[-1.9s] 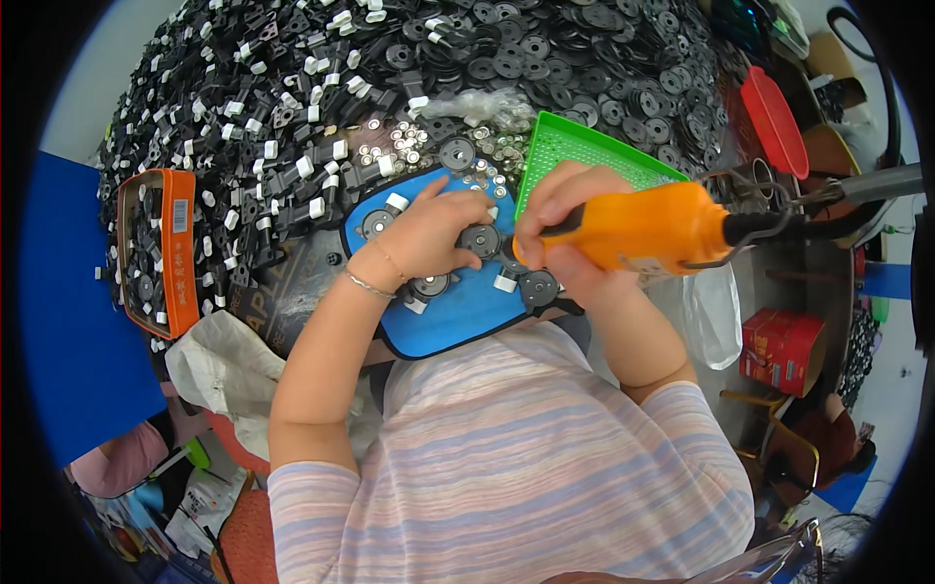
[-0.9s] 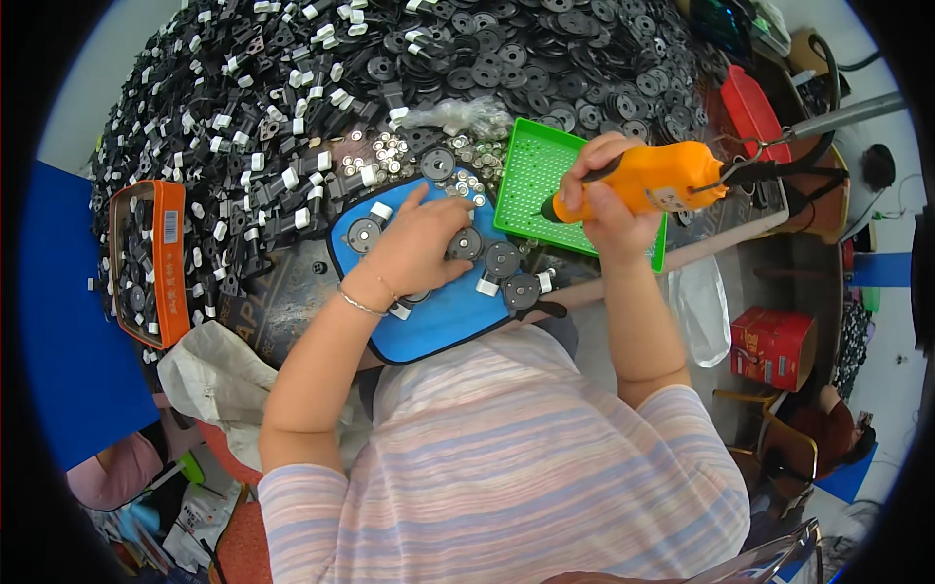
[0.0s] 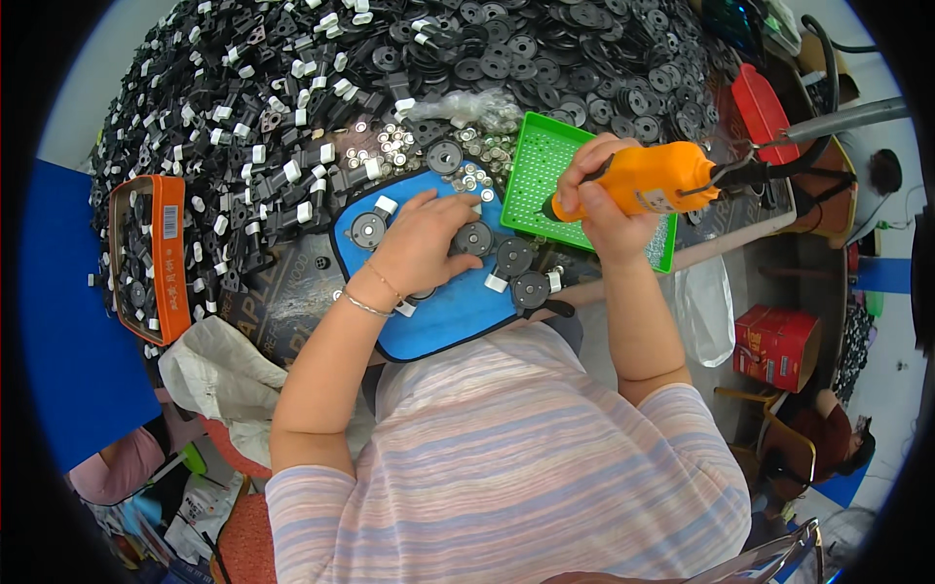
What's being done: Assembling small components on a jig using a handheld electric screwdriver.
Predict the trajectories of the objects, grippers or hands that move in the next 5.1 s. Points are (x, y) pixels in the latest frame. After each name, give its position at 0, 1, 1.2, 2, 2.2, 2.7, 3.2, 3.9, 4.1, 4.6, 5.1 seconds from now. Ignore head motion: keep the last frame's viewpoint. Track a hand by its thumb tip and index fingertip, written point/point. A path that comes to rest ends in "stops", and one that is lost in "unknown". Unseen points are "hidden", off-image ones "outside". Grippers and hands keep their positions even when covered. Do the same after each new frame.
orange electric screwdriver: (640, 182) (563, 212) (568, 198) (643, 177) (634, 175) (622, 217) (477, 181) (576, 161) (642, 152) (634, 167) (653, 190)
black disc assembly with white tab: hidden hidden hidden hidden hidden (415, 235) (419, 232) (424, 228) (431, 226) stops
left hand: (472, 263)/(473, 222) (477, 261)/(485, 216) (477, 261)/(484, 216) (473, 263)/(474, 222) (472, 265)/(474, 220) (428, 268)/(414, 216) (434, 243)/(423, 217) (436, 248)/(429, 210) (441, 247)/(432, 208) (435, 251)/(440, 205) (435, 250)/(441, 209)
right hand: (572, 187)/(589, 161) (468, 259)/(475, 219) (480, 253)/(482, 207) (577, 188)/(583, 160) (572, 188)/(578, 160) (556, 243)/(544, 186) (392, 228)/(393, 191) (470, 215)/(467, 160) (569, 163)/(582, 136) (574, 178)/(579, 151) (593, 199)/(586, 159)

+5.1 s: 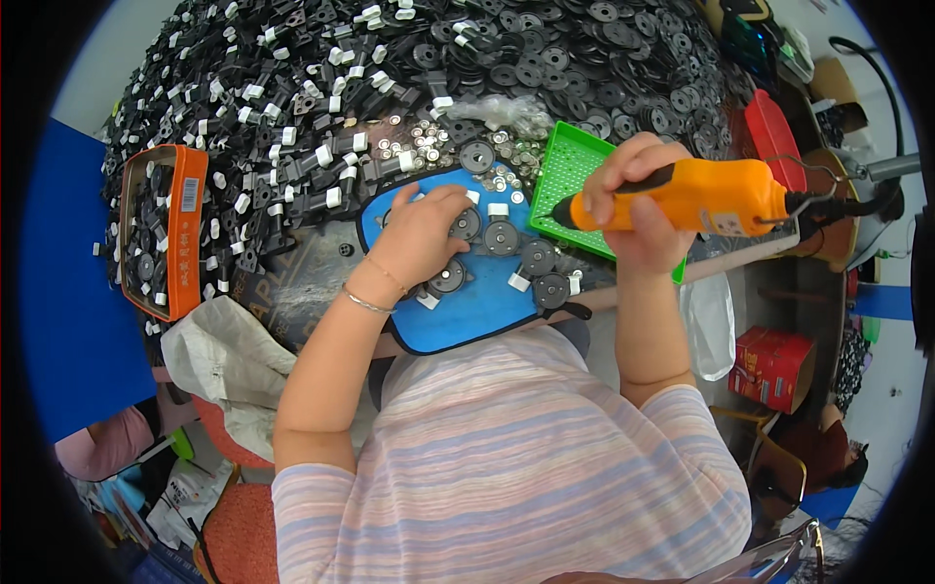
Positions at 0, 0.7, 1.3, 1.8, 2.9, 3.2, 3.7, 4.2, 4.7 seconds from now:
orange electric screwdriver: (684, 199) (558, 181) (668, 183) (667, 179) (667, 178) (647, 231) (557, 216) (534, 224) (596, 203)
left hand: (458, 246)/(468, 207) (460, 244)/(474, 208) (457, 247)/(469, 207) (456, 247)/(469, 207) (450, 298)/(446, 256) (462, 292)/(454, 251) stops
right hand: (632, 203)/(626, 167) (468, 225)/(475, 189) (615, 186)/(622, 160) (610, 179)/(625, 159) (622, 178)/(632, 158) (585, 254)/(576, 207) (465, 256)/(471, 217) (444, 268)/(445, 232) (519, 261)/(503, 211)

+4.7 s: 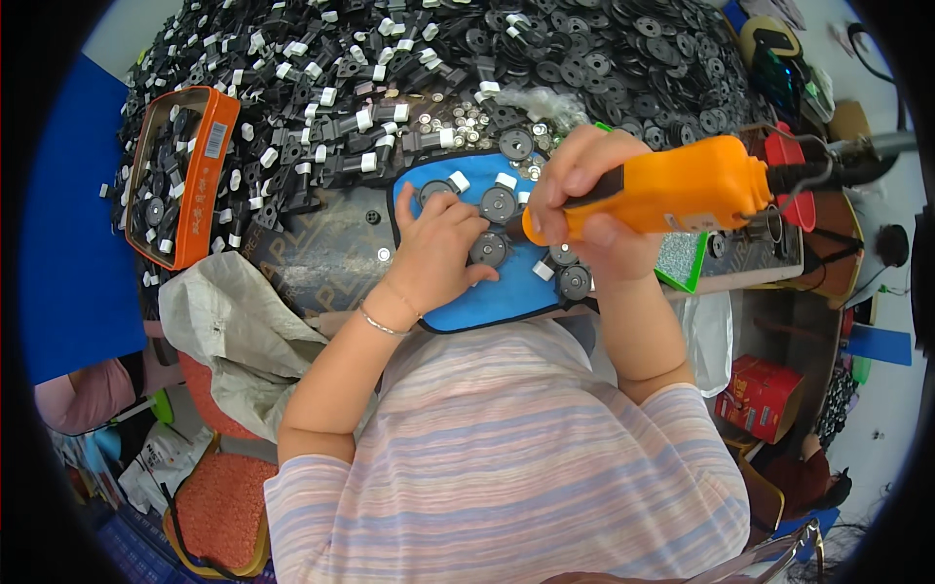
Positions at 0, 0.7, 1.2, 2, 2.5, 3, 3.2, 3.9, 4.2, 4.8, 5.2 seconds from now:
orange electric screwdriver: (657, 191) (663, 213) (654, 220) (582, 230) (657, 211) (659, 221) (642, 221) (526, 141) (496, 148) (718, 170) (704, 178)
black disc assembly with white tab: (437, 196) (437, 196) (437, 196) (437, 196) (437, 196) (437, 196) (437, 196) (432, 201) (437, 201) (447, 200) (462, 205)
left hand: (491, 276)/(484, 233) (487, 255)/(484, 249) (490, 266)/(483, 244) (492, 261)/(488, 231) (493, 277)/(490, 237) (489, 259)/(486, 253) (489, 259)/(486, 250) (426, 218)/(442, 184) (428, 217)/(441, 193) (444, 218)/(446, 179) (452, 226)/(462, 185)
right hand: (582, 234)/(568, 187) (596, 244)/(591, 197) (594, 252)/(578, 205) (491, 267)/(498, 238) (585, 249)/(575, 200) (589, 253)/(577, 207) (564, 258)/(562, 214) (440, 179)/(448, 146) (418, 189)/(427, 159) (668, 163)/(673, 135) (662, 165)/(676, 151)

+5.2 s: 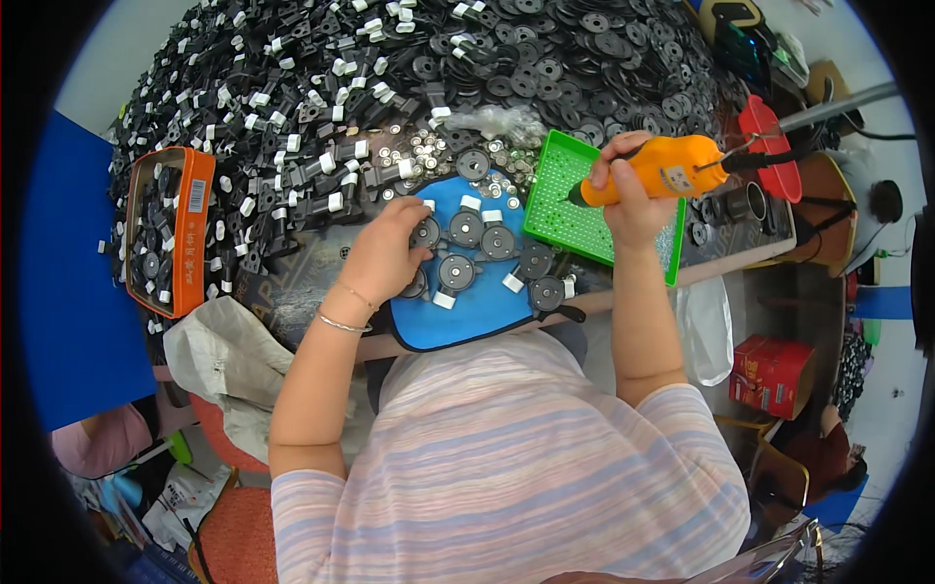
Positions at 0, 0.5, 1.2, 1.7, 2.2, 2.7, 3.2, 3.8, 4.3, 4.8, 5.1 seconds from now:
orange electric screwdriver: (657, 169) (657, 168) (489, 187) (454, 190) (666, 174) (652, 176) (657, 177) (477, 242) (431, 252) (643, 177) (653, 181)
black disc assembly with white tab: (413, 282) (413, 282) (413, 282) (413, 282) (413, 282) (413, 282) (413, 282) (412, 283) (401, 290) (410, 281) (379, 271)
black disc assembly with white tab: (425, 232) (421, 232) (407, 235) (414, 235) (420, 235) (424, 235) (420, 235) hidden hidden (400, 230) (400, 230)
left hand: (423, 252)/(426, 212) (425, 259)/(429, 215) (429, 254)/(436, 212) (432, 245)/(437, 218) (426, 258)/(431, 216) (423, 259)/(428, 216) (416, 259)/(417, 214) (422, 301)/(410, 266) (420, 291)/(409, 268) (418, 300)/(406, 263) (395, 291)/(371, 255)
right hand: (611, 163)/(624, 146) (604, 163)/(620, 146) (406, 232)/(407, 200) (390, 238)/(391, 210) (610, 176)/(622, 150) (598, 174)/(612, 155) (608, 180)/(613, 158) (390, 295)/(387, 259) (372, 299)/(368, 278) (609, 189)/(596, 153) (606, 179)/(618, 157)

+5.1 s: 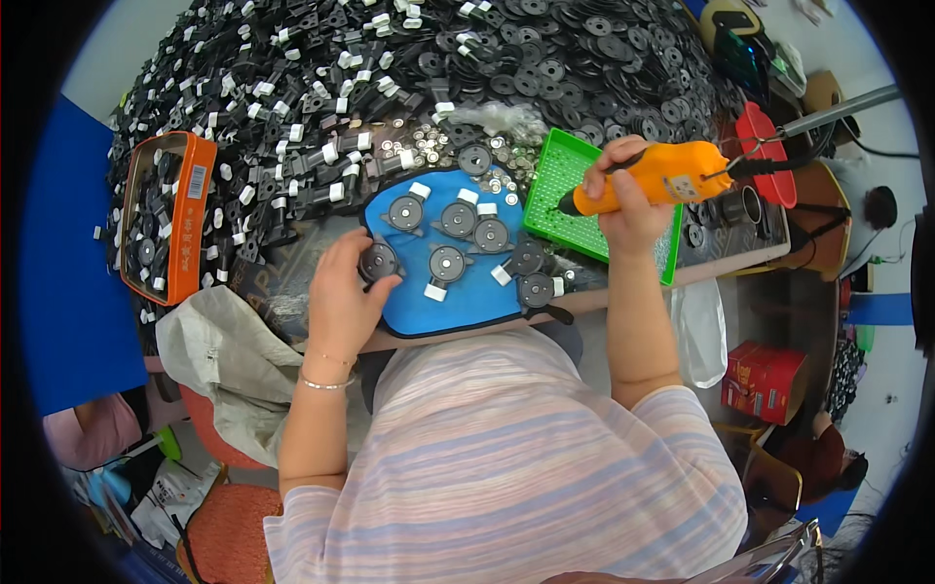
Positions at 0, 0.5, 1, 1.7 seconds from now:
orange electric screwdriver: (654, 177) (649, 174) (670, 184) (590, 265)
black disc assembly with white tab: (378, 263) (482, 300) (479, 290) (482, 287)
left hand: (394, 284)/(372, 246) (486, 324)/(480, 286) (484, 312)/(475, 272) (483, 311)/(477, 272)
right hand: (608, 173)/(620, 153) (598, 173)/(610, 156) (632, 188)/(632, 163) (511, 309)/(511, 273)

